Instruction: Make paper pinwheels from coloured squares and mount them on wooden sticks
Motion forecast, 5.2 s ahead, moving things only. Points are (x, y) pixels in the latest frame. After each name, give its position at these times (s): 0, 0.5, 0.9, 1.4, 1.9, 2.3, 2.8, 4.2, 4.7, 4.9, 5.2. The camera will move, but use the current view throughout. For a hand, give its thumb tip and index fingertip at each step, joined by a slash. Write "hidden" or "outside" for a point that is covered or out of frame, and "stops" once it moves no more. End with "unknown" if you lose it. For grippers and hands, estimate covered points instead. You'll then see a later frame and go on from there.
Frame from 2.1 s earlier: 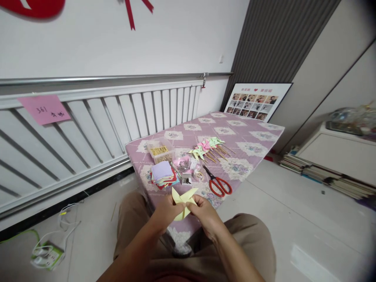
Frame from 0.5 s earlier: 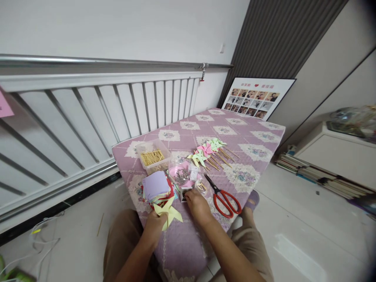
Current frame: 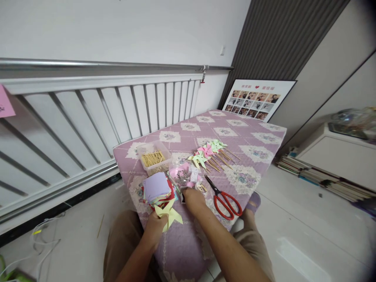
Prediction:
yellow paper pinwheel: (168, 213) (168, 213) (176, 210) (181, 210) (180, 210) (181, 210) (180, 211) (180, 212) stops
small metal pin: hidden (193, 198) (200, 212) (203, 213) (191, 213) hidden hidden hidden hidden hidden hidden
left hand: (169, 214)/(170, 212) (169, 213)/(170, 212) (175, 212)/(177, 211) (180, 211)/(182, 212) stops
right hand: (187, 197)/(183, 198) (194, 199)/(194, 202) (199, 212)/(201, 216) (203, 210)/(203, 213) (193, 214)/(191, 217) (188, 213)/(186, 214) (187, 215)/(184, 219) (187, 217)/(186, 221) stops

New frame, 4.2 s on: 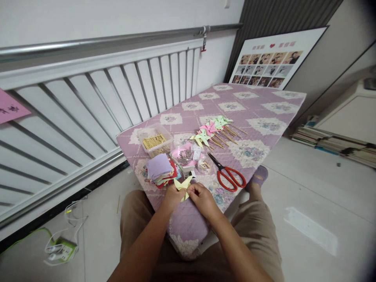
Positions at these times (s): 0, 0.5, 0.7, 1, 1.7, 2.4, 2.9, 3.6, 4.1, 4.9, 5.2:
yellow paper pinwheel: (183, 187) (183, 187) (183, 187) (184, 189) (183, 196) (184, 197) stops
left hand: (184, 190)/(187, 189) (184, 190)/(187, 189) (185, 191)/(187, 189) (185, 192)/(188, 191) (182, 200)/(185, 198) stops
right hand: (190, 191)/(189, 194) (189, 190)/(189, 194) (189, 190)/(189, 194) (189, 191)/(189, 195) (186, 198)/(191, 194) (184, 199)/(186, 202) stops

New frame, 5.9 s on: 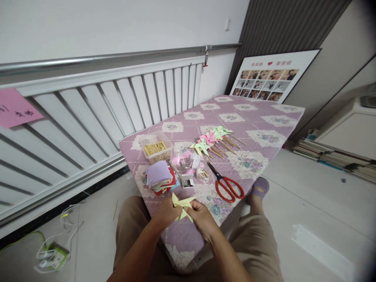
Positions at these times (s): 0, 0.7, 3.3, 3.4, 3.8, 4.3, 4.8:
yellow paper pinwheel: (183, 206) (184, 206) hidden (192, 196) (196, 197) (215, 229) (203, 234)
wooden stick: hidden hidden (170, 163) (174, 173) (179, 194) (185, 195) hidden
left hand: (179, 209)/(180, 210) (181, 209)/(182, 209) (171, 147)/(179, 149) (177, 158)/(184, 157) (185, 178)/(186, 181) (189, 193)/(191, 192) (203, 218)/(202, 215)

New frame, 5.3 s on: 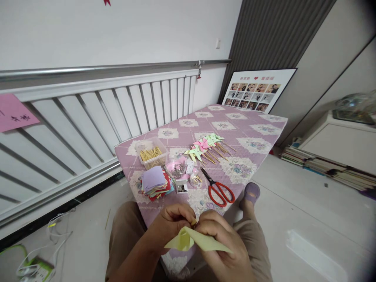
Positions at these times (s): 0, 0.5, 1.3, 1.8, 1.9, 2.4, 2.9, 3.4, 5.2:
yellow paper pinwheel: (191, 240) (192, 239) (190, 235) (193, 226) (192, 225) (185, 201) (176, 190) (179, 188) (216, 137)
small metal pin: hidden hidden hidden hidden hidden (185, 200) (176, 190) (180, 188) hidden
wooden stick: hidden hidden hidden hidden hidden (186, 231) (183, 213) (187, 209) (224, 148)
left hand: (193, 226)/(191, 224) (193, 226)/(190, 224) (192, 226)/(193, 225) (196, 218)/(195, 223) (195, 217)/(193, 222) (186, 205)/(187, 203) (177, 195)/(176, 191) (176, 187)/(178, 187) unknown
right hand: (198, 233)/(195, 239) (196, 233)/(195, 238) (197, 230)/(196, 236) (198, 219)/(199, 221) (196, 217)/(196, 216) (204, 202)/(199, 202) (183, 220)/(188, 231) (187, 217)/(192, 226) (226, 148)/(226, 149)

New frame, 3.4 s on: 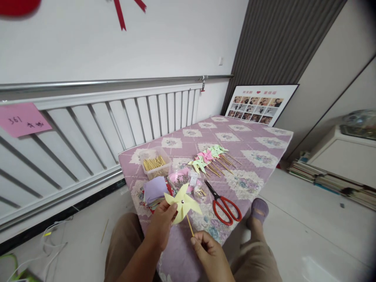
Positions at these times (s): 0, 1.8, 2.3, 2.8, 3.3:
yellow paper pinwheel: (183, 203) (219, 149) (217, 149) stops
wooden stick: (190, 226) (228, 161) hidden hidden hidden
right hand: (191, 235)/(195, 246) (229, 161)/(230, 162) unknown

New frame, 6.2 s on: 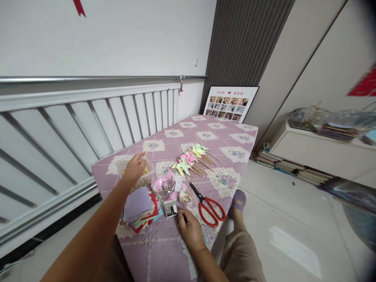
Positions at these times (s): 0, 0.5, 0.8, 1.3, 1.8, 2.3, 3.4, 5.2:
wooden stick: hidden (166, 204) (167, 206) (148, 195) hidden hidden hidden hidden
left hand: (144, 161)/(144, 155) (165, 209)/(168, 206) (166, 212)/(167, 214) (146, 199)/(146, 201) (128, 172)/(128, 164) (137, 210)/(138, 199) (138, 206)/(140, 205) (127, 205)/(130, 207)

